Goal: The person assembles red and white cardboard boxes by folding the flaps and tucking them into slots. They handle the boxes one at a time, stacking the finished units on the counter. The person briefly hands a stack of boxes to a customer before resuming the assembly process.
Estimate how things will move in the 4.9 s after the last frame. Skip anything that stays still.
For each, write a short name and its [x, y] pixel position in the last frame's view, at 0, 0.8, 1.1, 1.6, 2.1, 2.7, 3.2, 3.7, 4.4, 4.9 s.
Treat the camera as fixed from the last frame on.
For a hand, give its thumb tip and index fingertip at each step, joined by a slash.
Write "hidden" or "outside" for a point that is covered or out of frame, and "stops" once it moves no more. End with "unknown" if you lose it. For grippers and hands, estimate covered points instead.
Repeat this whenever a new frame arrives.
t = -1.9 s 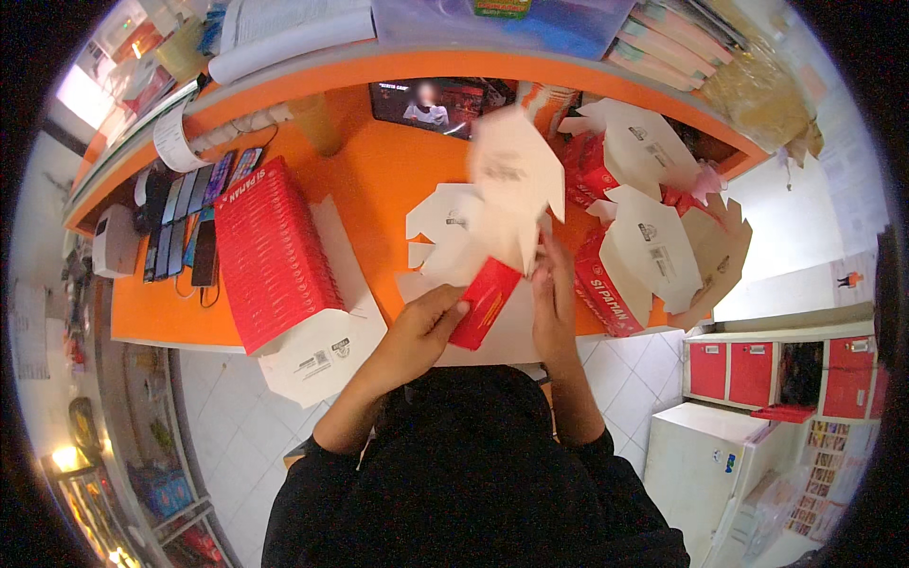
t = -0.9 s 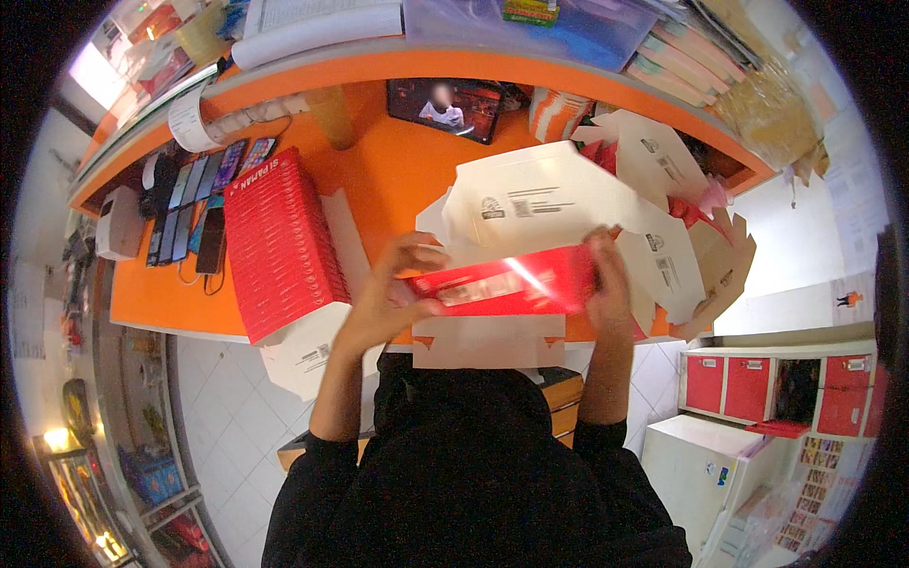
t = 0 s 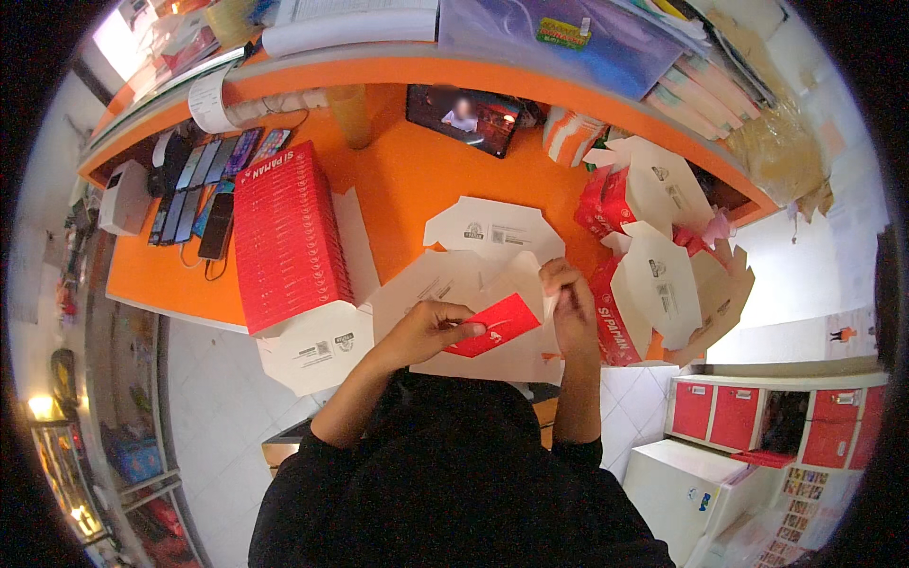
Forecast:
red and white cardboard box: [476, 310] [475, 318] [485, 243] [493, 268] [483, 260] [491, 255] [474, 231] [679, 307] [693, 290] [672, 270]
red and white cardboard box: [490, 248] [490, 248] [490, 248] [490, 248] [490, 248] [490, 248] [490, 248] [490, 248] [490, 248] [495, 287]
left hand: [477, 329]/[474, 332] [494, 329]/[501, 325] [465, 251]/[470, 238] [442, 236]/[460, 226] [468, 252]/[482, 231] [471, 259]/[493, 247] [470, 312]/[496, 296] [499, 296]/[526, 281] [431, 338]/[422, 304] [427, 318]/[398, 281]
right hand: [552, 293]/[542, 289] [496, 304]/[498, 282] [469, 335]/[475, 297] [501, 369]/[489, 360] [493, 322]/[509, 284] [497, 312]/[509, 290] [554, 306]/[551, 272] [587, 343]/[596, 340] [634, 329]/[643, 322] [550, 335]/[578, 318]

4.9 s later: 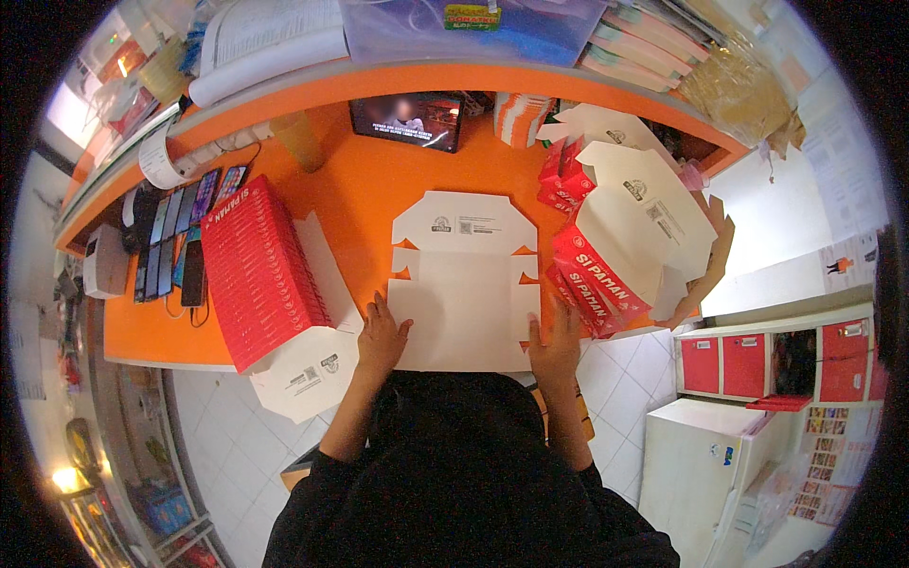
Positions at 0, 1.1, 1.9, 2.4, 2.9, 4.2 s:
red and white cardboard box: [463, 284] [442, 270] [415, 257] [435, 234] [436, 308] [367, 302]
left hand: [409, 324]/[374, 293] [441, 279]/[457, 276] [453, 282]/[470, 278] [465, 300]/[476, 285] [447, 324]/[451, 317] [387, 344]/[380, 320]
right hand: [533, 321]/[558, 299] [508, 396]/[491, 298] [482, 328]/[482, 281] [501, 308]/[498, 270] [463, 314]/[459, 301] [513, 261]/[515, 248]

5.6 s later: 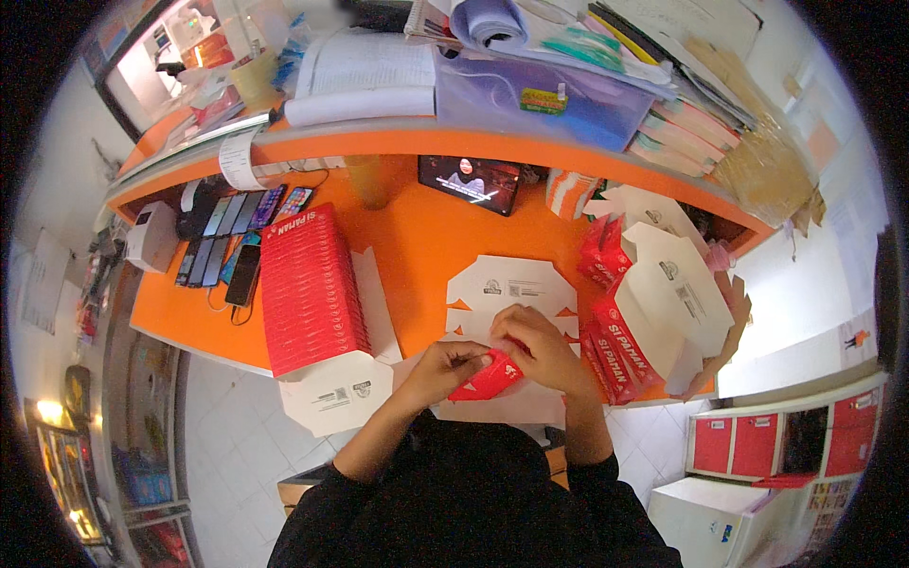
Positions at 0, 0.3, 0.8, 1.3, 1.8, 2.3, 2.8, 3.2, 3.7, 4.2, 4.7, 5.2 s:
red and white cardboard box: [490, 376] [498, 357] [377, 363] [120, 389] [115, 363] [153, 291] [181, 293] [154, 292] stops
white paper receipt: hidden hidden [185, 199] [185, 199] [185, 199] [185, 199] [185, 199] [185, 224] [193, 227] [179, 204] stops
plastic bag with boxed food: [210, 105] [210, 105] [210, 105] [210, 105] [210, 105] [210, 105] [210, 105] [210, 105] [210, 105] [241, 89] [157, 180] [150, 178]
left hand: [488, 363]/[494, 359] [492, 344]/[501, 338] [412, 355]/[432, 338] [123, 408]/[126, 387] [123, 369]/[127, 352] [172, 291]/[178, 289] [177, 319]/[184, 310] [200, 248]/[201, 238] [195, 238]/[198, 224] [152, 193]/[173, 197] [127, 214]/[157, 192] [119, 197]/[151, 184]
right hand: [500, 343]/[500, 335] [504, 309]/[503, 301] [377, 344]/[373, 330] [177, 434]/[149, 435] [147, 370]/[130, 351] [176, 295]/[174, 287] [215, 191]/[223, 176] [190, 222]/[198, 222] [168, 136]/[172, 106] [220, 107]/[237, 63] [151, 211]/[132, 188] [144, 204]/[146, 173]

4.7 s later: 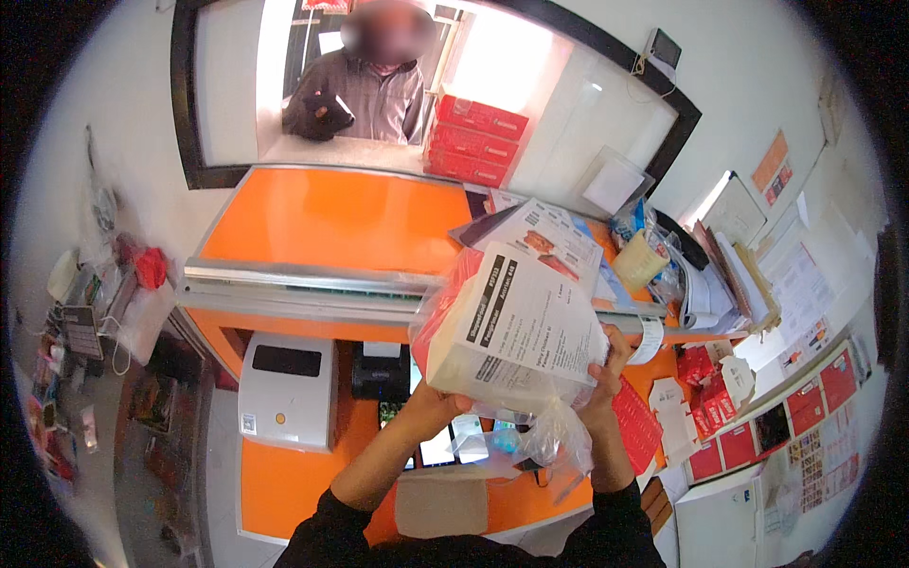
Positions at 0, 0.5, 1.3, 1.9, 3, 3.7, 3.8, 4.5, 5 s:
red and white cardboard box: [442, 504] [442, 504] [442, 504] [431, 487] [708, 444] [746, 424] [750, 396] [737, 385] [737, 385]
red and white cardboard box: [672, 419] [672, 419] [672, 419] [672, 419] [672, 419] [680, 422] [686, 423] [708, 430] [721, 422]
plastic bag with boxed food: [511, 334] [488, 324] [362, 200] [351, 195] hidden hidden hidden hidden hidden
left hand: [473, 395]/[471, 346] [426, 351]/[441, 326] [409, 421]/[414, 403] [463, 536]/[468, 521] [659, 478]/[661, 464] [663, 463]/[660, 461] [667, 460]/[664, 458] [703, 439]/[695, 436] [713, 439]/[713, 436]
right hand: [540, 388]/[586, 360] [525, 377]/[571, 333] [345, 244]/[390, 199] [526, 488]/[531, 468] [711, 467]/[701, 458] [749, 441]/[739, 434] [756, 421]/[742, 417] [707, 458]/[711, 443] [719, 453]/[720, 433]

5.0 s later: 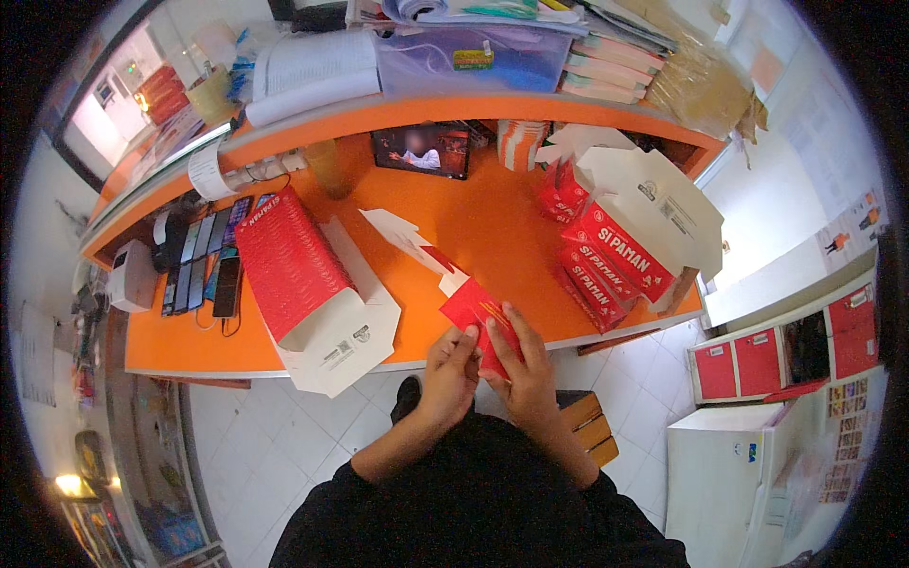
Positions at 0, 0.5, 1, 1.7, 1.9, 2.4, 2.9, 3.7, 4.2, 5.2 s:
red and white cardboard box: [457, 291] [449, 265] [441, 268] [427, 362] [418, 365] [447, 314] [392, 342] [400, 338] [402, 273] [381, 289]
left hand: [471, 333]/[484, 325] [477, 331]/[490, 336] [477, 341]/[486, 338] [423, 391]/[433, 399] [417, 394]/[428, 399] [389, 381]/[401, 348] [424, 379]/[427, 377] [426, 347]/[438, 347] [397, 273]/[415, 267] [432, 298]/[446, 299]
right hand: [476, 372]/[490, 321] [481, 356]/[501, 315] [499, 343]/[513, 308] [445, 369]/[444, 358] [440, 384]/[445, 375] [547, 306]/[536, 294] [437, 331]/[447, 324] [432, 341]/[436, 334] [423, 345]/[402, 311] [439, 317]/[460, 268]

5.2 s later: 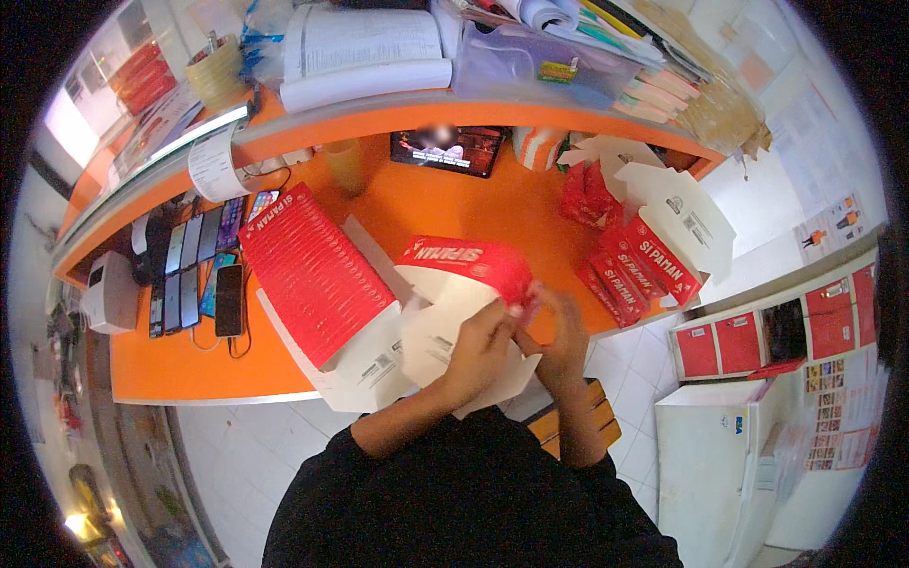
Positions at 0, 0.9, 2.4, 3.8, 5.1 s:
red and white cardboard box: [462, 305] [453, 372] [380, 368] [379, 364] [383, 358]
left hand: [519, 314]/[526, 313] [409, 394]/[386, 358] [333, 332]/[283, 313] [331, 337]/[285, 315] [342, 377]/[305, 353]
right hand: [512, 328]/[539, 282] [493, 354]/[472, 302] [417, 343]/[401, 305] [409, 334]/[410, 314] [408, 315]/[408, 295]

